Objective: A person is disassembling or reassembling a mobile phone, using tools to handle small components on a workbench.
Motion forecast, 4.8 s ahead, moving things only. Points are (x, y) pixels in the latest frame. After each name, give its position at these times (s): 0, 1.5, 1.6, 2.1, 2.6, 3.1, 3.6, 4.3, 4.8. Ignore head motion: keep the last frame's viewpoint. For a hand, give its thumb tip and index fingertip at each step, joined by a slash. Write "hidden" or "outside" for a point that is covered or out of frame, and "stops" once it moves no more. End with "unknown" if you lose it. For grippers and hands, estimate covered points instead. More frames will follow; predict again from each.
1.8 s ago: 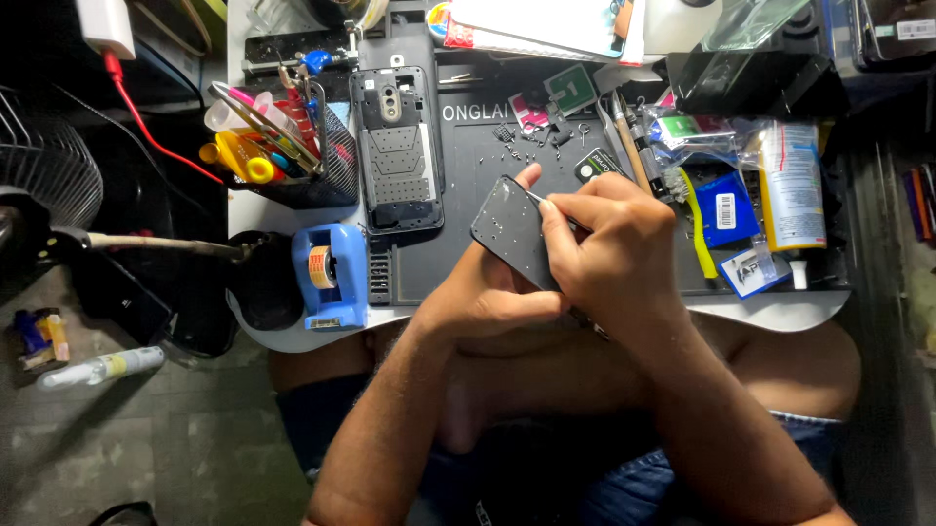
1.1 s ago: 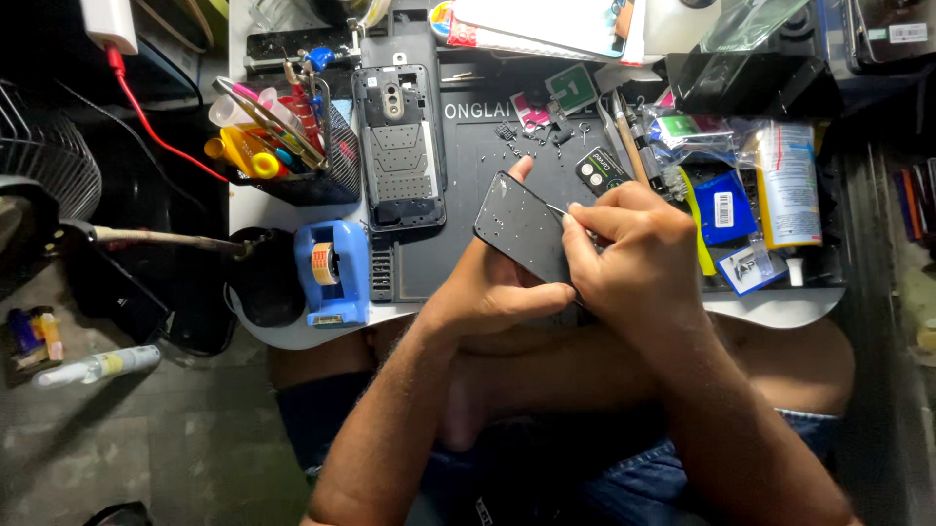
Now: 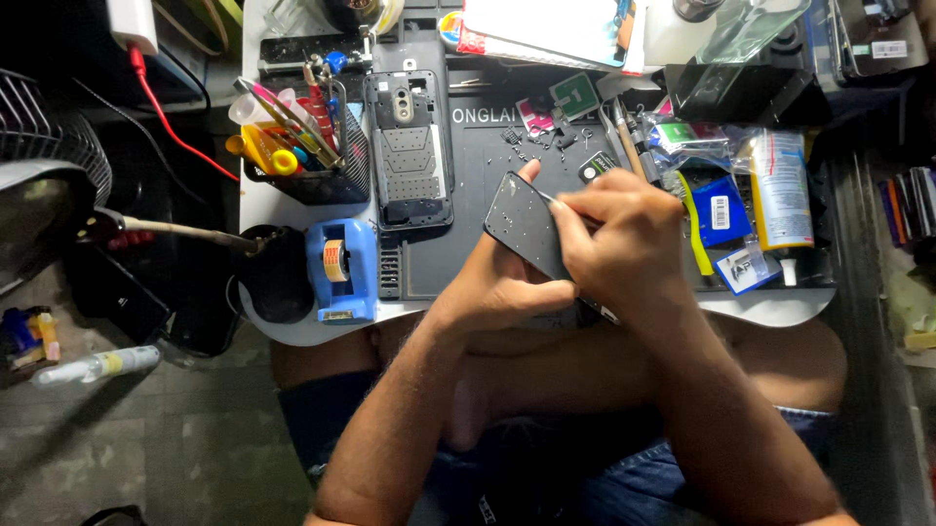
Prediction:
black phone frame with white specks: (556, 248) (552, 249) (551, 249) (553, 243) (569, 228) (585, 262) (571, 247) stops
small thin metal scraping blade: (544, 196) (521, 173) (521, 173) hidden hidden hidden hidden hidden hidden
left hand: (573, 294)/(533, 168) (552, 288)/(558, 251) (551, 287)/(558, 253) (578, 291)/(544, 153) (570, 260)/(543, 187) (586, 310)/(561, 217) (579, 293)/(550, 214) stops
right hand: (554, 207)/(552, 204) (530, 168)/(525, 170) (531, 169)/(526, 171) (553, 168)/(542, 169) (592, 267)/(604, 269) (604, 233)/(567, 195) (547, 200)/(533, 194) (547, 201)/(527, 199) (545, 198)/(525, 200)

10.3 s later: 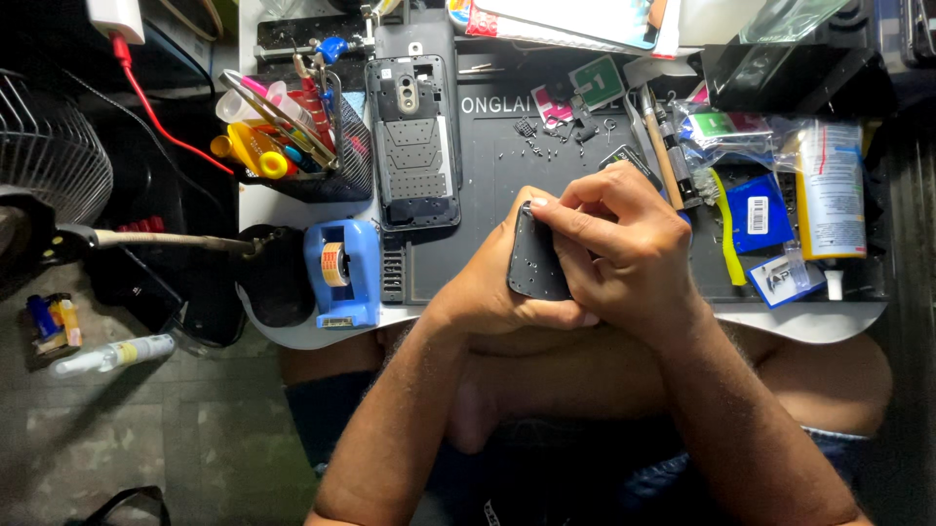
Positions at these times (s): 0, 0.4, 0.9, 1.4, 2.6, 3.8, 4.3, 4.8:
black phone frame with white specks: (579, 267) (582, 267) (582, 270) (580, 270) (580, 271) (582, 271) (575, 292) (576, 297)
left hand: (591, 313)/(561, 223) (588, 317)/(563, 221) (590, 321)/(560, 229) (592, 318)/(559, 226) (587, 320)/(559, 229) (586, 318)/(564, 221) (564, 297)/(555, 252) (564, 302)/(555, 256)
right hand: (557, 211)/(530, 211) (573, 210)/(549, 198) (559, 220)/(539, 212) (561, 213)/(533, 209) (560, 210)/(534, 209) (565, 204)/(548, 195) (570, 201)/(564, 201) (572, 207)/(556, 207)

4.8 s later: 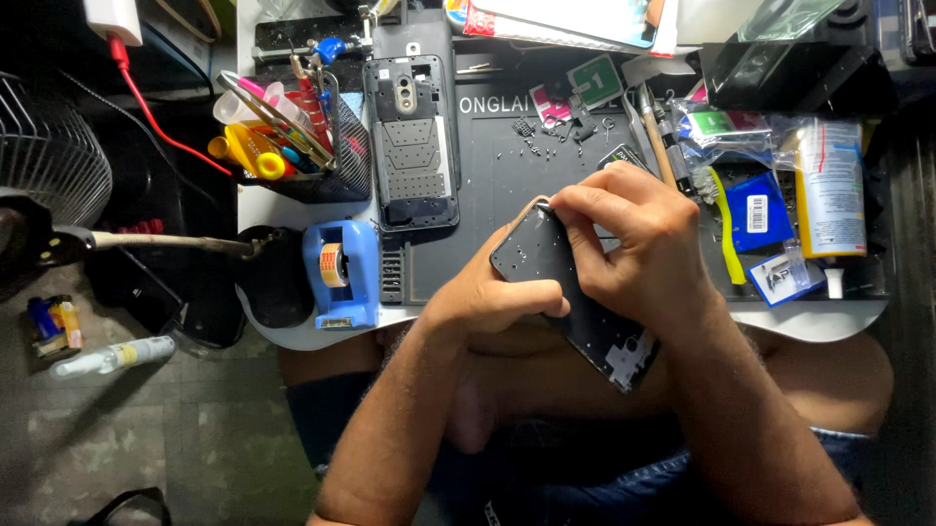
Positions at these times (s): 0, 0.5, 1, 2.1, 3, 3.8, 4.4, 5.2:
black phone frame with white specks: (575, 295) (574, 296) (574, 295) (554, 329) (576, 310) (559, 358) (566, 338) (553, 364)
left hand: (563, 300)/(554, 254) (563, 300)/(545, 255) (561, 300)/(561, 247) (550, 306)/(595, 277) (568, 289)/(585, 244) (546, 330)/(597, 299) (556, 317)/(591, 273) (542, 336)/(591, 309)
right hand: (571, 205)/(555, 205) (571, 201)/(559, 204) (570, 204)/(554, 207) (561, 235)/(563, 207) (663, 187)/(678, 145) (544, 238)/(576, 248) (649, 173)/(642, 186) (556, 247)/(573, 252)

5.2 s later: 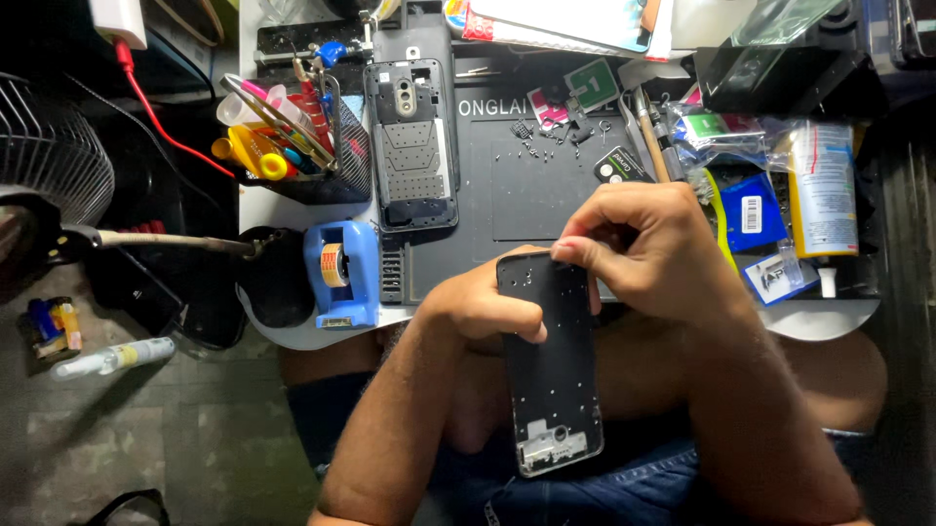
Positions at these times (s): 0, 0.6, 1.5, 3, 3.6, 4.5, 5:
black phone frame with white specks: (550, 361) (546, 357) (564, 360) (592, 301) stops
left hand: (538, 333)/(586, 306) (535, 322)/(581, 299) (554, 340)/(592, 297) (589, 345)/(580, 246) stops
right hand: (551, 246)/(569, 251) (551, 219)/(568, 240) (554, 237)/(562, 246) (566, 225)/(570, 228) (561, 224)/(557, 221) (566, 223)/(556, 223) (565, 228)/(553, 228)

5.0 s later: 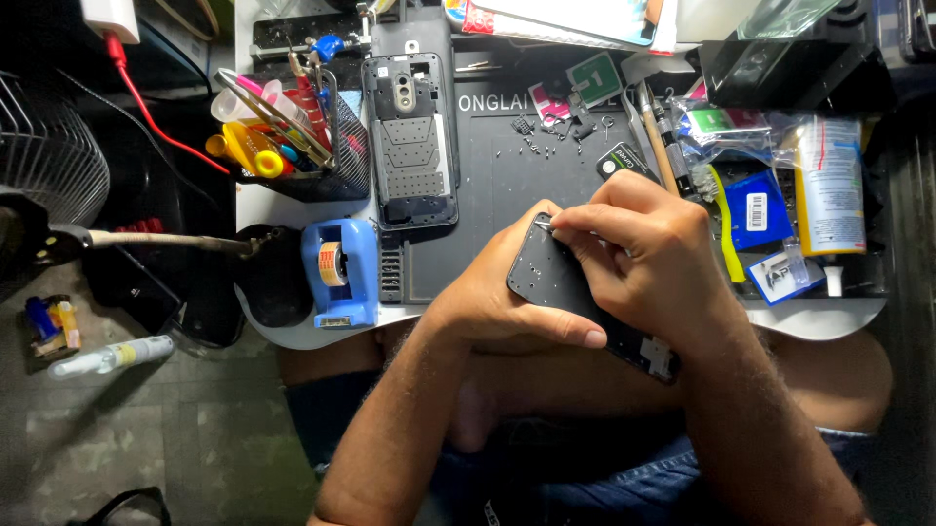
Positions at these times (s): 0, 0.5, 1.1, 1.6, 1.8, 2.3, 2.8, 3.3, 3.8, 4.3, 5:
black phone frame with white specks: (592, 298) (592, 299) (593, 299) (598, 313) (597, 301) (594, 291) (597, 250) (608, 355) (571, 278) (576, 298) (565, 312)
small thin metal scraping blade: (548, 226) (547, 229) hidden hidden hidden hidden hidden hidden hidden (582, 199) (581, 197)
left hand: (593, 340)/(576, 244) (593, 339)/(575, 244) (590, 340)/(582, 240) (585, 356)/(587, 253) (585, 348)/(583, 240) (577, 344)/(579, 233) (592, 314)/(550, 194) (604, 218)/(697, 329) (500, 175)/(600, 168) (547, 197)/(599, 181) (558, 202)/(605, 205)
right hand: (567, 224)/(555, 224) (565, 227)/(552, 227) (575, 204)/(573, 210) (645, 189)/(601, 162) (632, 187)/(626, 168) (582, 290)/(551, 263) (635, 342)/(647, 179) (662, 356)/(614, 264) (672, 228)/(637, 197) (596, 192)/(593, 192) (597, 188)/(592, 191)

